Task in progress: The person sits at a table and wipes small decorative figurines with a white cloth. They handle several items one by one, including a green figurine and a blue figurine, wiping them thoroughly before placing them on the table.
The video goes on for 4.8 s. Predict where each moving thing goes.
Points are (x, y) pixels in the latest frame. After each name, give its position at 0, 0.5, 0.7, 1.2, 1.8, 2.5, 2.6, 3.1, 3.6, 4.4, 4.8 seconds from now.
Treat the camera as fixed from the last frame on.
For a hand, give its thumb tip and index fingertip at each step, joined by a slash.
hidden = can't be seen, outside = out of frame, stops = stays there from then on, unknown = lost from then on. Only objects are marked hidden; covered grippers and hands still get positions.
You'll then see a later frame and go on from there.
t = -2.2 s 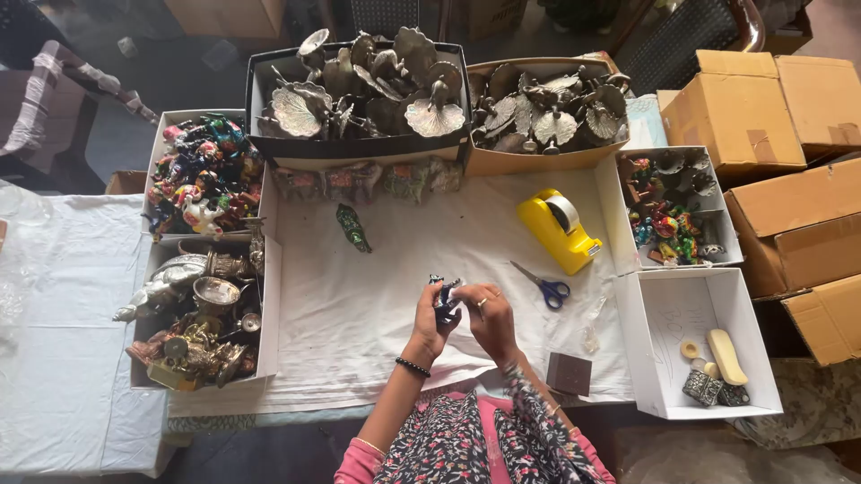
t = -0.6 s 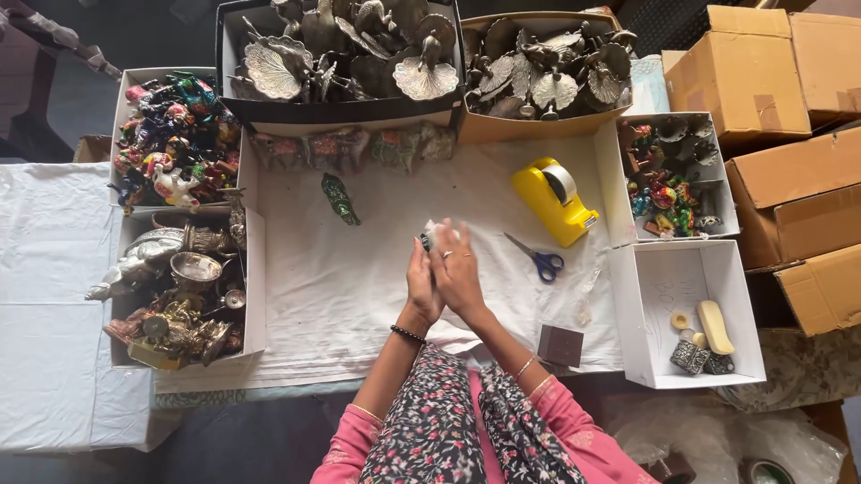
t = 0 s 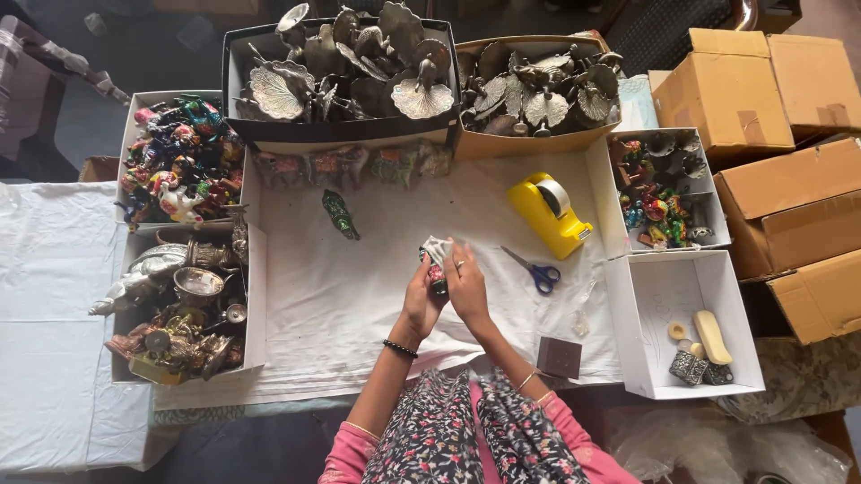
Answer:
black horse figurine with red saddle: (436, 274) (419, 279) (421, 281) (421, 276) (421, 277) (428, 285) (426, 287) (428, 286) (430, 283) (420, 281) (417, 286)
small white wiping cloth: (437, 250) (420, 268) (420, 269) (424, 268) (423, 267) (426, 265) (427, 264) (423, 266) (434, 258) (435, 255) (430, 264)
left hand: (424, 257)/(447, 253) (409, 262)/(432, 267) (413, 265)/(428, 266) (412, 260)/(437, 265) (407, 259)/(435, 259) (406, 261)/(436, 258) (407, 259)/(439, 256) (406, 261)/(437, 260) (404, 267)/(437, 256) (392, 267)/(421, 252) (392, 271)/(424, 262)
right hand: (447, 259)/(450, 240) (418, 283)/(413, 272) (419, 287)/(417, 278) (421, 289)/(422, 286) (427, 287)/(422, 275) (440, 279)/(425, 263) (433, 281)/(425, 261) (437, 278)/(423, 265) (443, 273)/(427, 259) (438, 277)/(424, 261) (431, 286)/(419, 269)

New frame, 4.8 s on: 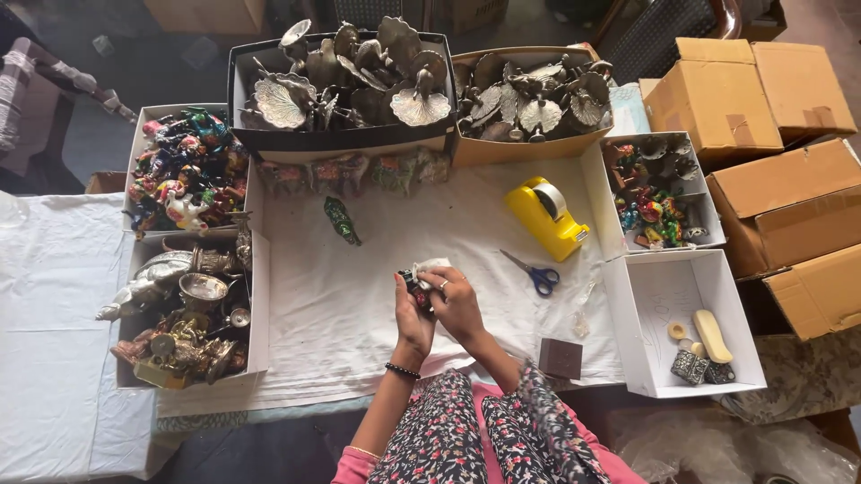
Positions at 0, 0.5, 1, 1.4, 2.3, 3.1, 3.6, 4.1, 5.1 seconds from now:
black horse figurine with red saddle: (420, 292) (414, 280) (405, 275) (419, 285) (400, 294) (411, 296) (412, 284) (418, 302) (415, 294)
small white wiping cloth: (432, 269) (430, 274) (419, 286) (436, 280) (418, 294) (428, 294) (418, 282) (426, 291) (420, 292)
left hand: (395, 277)/(426, 268) (387, 271)/(426, 260) (382, 269)/(411, 258) (421, 273)/(429, 267) (399, 274)/(404, 277) (408, 281)/(414, 278) (396, 276)/(411, 265) (405, 284)/(415, 280) (408, 279)/(424, 284)

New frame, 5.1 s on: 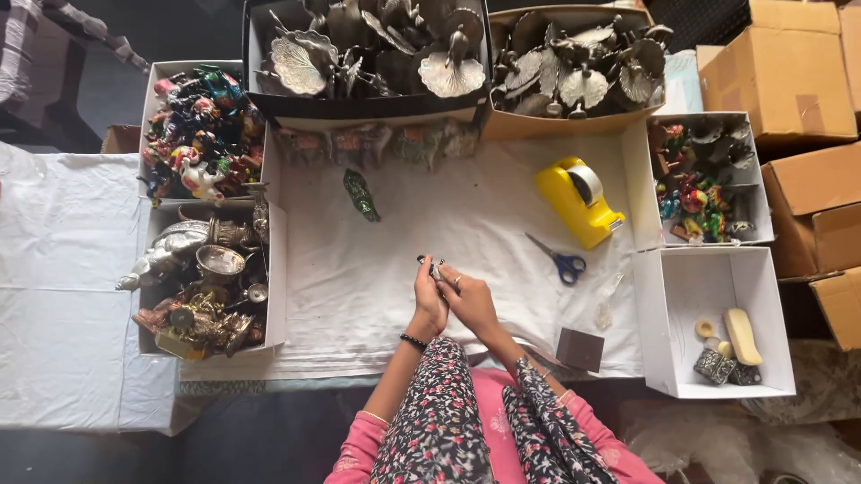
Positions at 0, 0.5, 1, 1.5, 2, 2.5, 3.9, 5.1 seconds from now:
small white wiping cloth: (439, 272) (443, 280) (442, 275) (442, 270) hidden hidden (447, 276) (455, 258)
left hand: (426, 257)/(442, 263) (436, 265)/(442, 269) (435, 267)/(438, 272) (430, 258)/(433, 259) (431, 259)/(446, 260) (417, 263)/(448, 257) (422, 267)/(447, 262) (424, 250)/(457, 242)
right hand: (442, 285)/(440, 266) (443, 283)/(436, 269) (441, 285)/(434, 273) (444, 276)/(441, 267) (444, 274)/(439, 265) (444, 270)/(439, 262) (447, 279)/(443, 272) (452, 256)/(451, 245)

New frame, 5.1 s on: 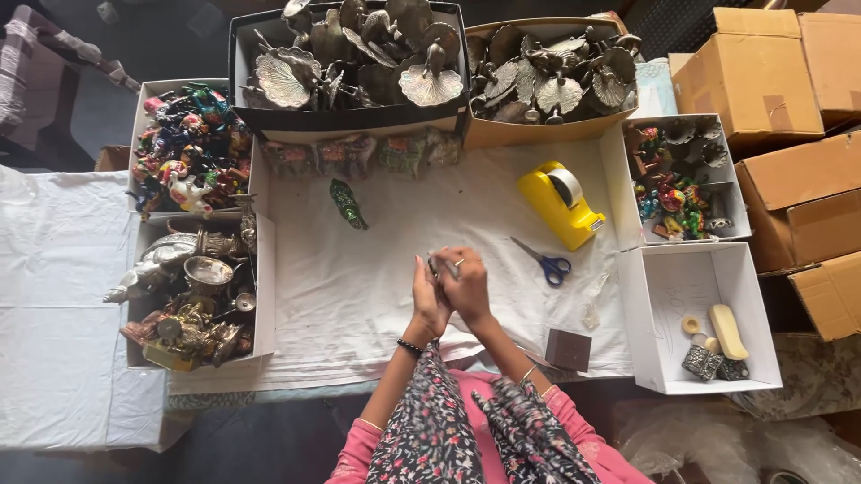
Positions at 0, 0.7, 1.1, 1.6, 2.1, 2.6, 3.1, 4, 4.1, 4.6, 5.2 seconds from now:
black horse figurine with red saddle: (435, 273) (448, 260) (429, 254) (403, 245) (429, 276) (326, 258) (314, 218) (325, 220) (326, 220) (337, 249) (393, 278)
small white wiping cloth: (443, 266) (438, 248) (423, 248) (402, 273) (449, 307) (429, 296) (426, 294) (424, 296) (424, 297) (427, 279) (381, 265)
left hand: (413, 259)/(446, 251) (419, 240)/(428, 235) (409, 239)/(439, 230) (380, 240)/(402, 225) (417, 278)/(410, 259) (334, 265)/(319, 255) (316, 235)/(315, 228) (327, 233)/(320, 225) (325, 235)/(321, 226) (342, 265)/(343, 268) (399, 283)/(397, 277)
right hand: (440, 264)/(439, 253) (461, 236)/(444, 241) (421, 260)/(431, 225) (414, 275)/(402, 255) (442, 256)/(438, 272) (420, 292)/(422, 289) (418, 294)/(421, 288) (417, 297)/(419, 289) (417, 297)/(419, 289) (422, 278)/(426, 268) (395, 264)/(386, 255)

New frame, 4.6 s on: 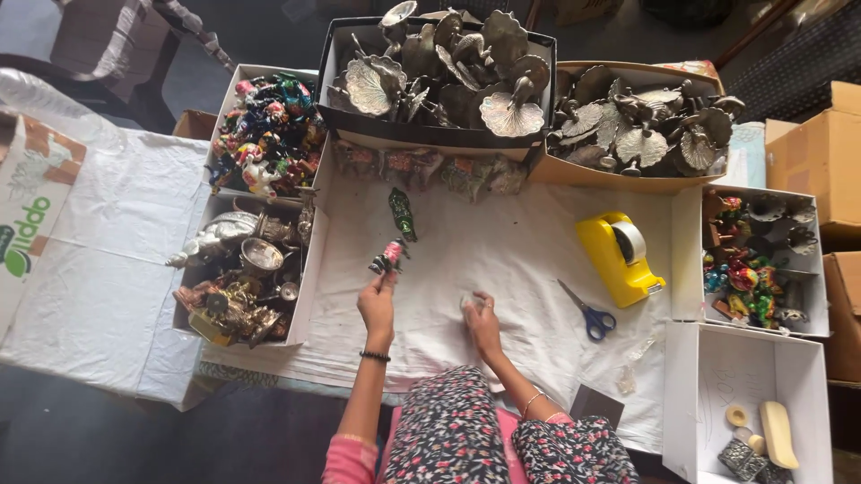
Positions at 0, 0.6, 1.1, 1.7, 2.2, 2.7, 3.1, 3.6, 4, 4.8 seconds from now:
black horse figurine with red saddle: (390, 255) (440, 300) (451, 212) (448, 210) (445, 215) stops
small white wiping cloth: (471, 304) (434, 287) (487, 309) (488, 308) stops
left hand: (392, 272)/(391, 274) (445, 306)/(444, 299) (459, 226)/(453, 223) (451, 223)/(445, 220) (441, 231)/(440, 223) (439, 230)/(437, 223) (440, 230)/(433, 222) (442, 230)/(433, 224) (444, 233)/(433, 228) (310, 121)/(304, 98)
right hand: (466, 302)/(472, 292) (448, 290)/(441, 279) (486, 306)/(488, 299) (484, 304)/(487, 298) (484, 303)/(488, 297) (485, 303)/(488, 296) (485, 304)/(488, 297) (485, 305)/(488, 296) (485, 303)/(488, 295) (484, 305)/(488, 284)

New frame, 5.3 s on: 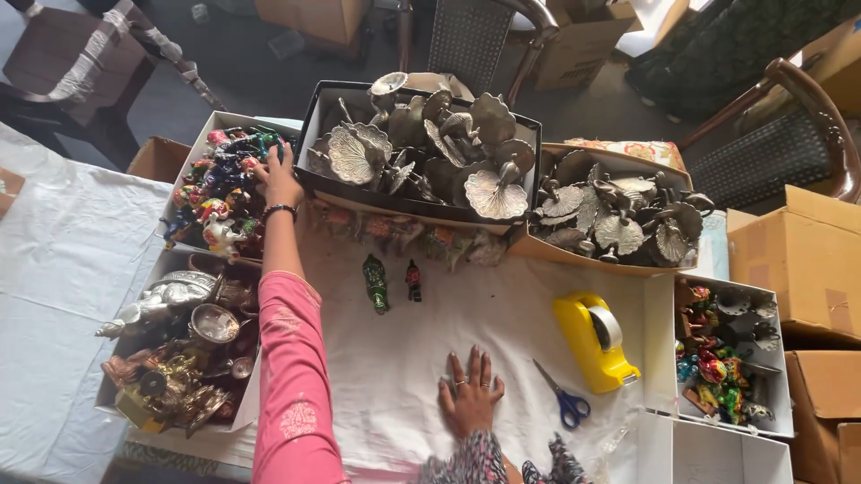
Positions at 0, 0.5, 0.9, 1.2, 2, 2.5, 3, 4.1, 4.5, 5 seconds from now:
small white wiping cloth: hidden hidden hidden hidden hidden (512, 379) (479, 411) (449, 387) (447, 387) (442, 389)
blue painted animal figurine: hidden (283, 157) (281, 159) (285, 148) (304, 223) (460, 363) (464, 400) (440, 387) (441, 399) (439, 399)
left hand: (291, 183)/(290, 145) (285, 177)/(273, 143) (272, 148)/(279, 146) (282, 142)/(283, 146) (271, 194)/(295, 189) (450, 329)/(455, 336) (477, 393)/(467, 384) (425, 376)/(451, 366) stops
right hand: (443, 384)/(453, 353) (443, 385)/(455, 354) (444, 386)/(454, 356) (444, 386)/(454, 356) (449, 386)/(455, 359) (525, 372)/(522, 344) (489, 409)/(486, 376) (448, 403)/(454, 371) (450, 398)/(461, 369) (451, 406)/(453, 380)

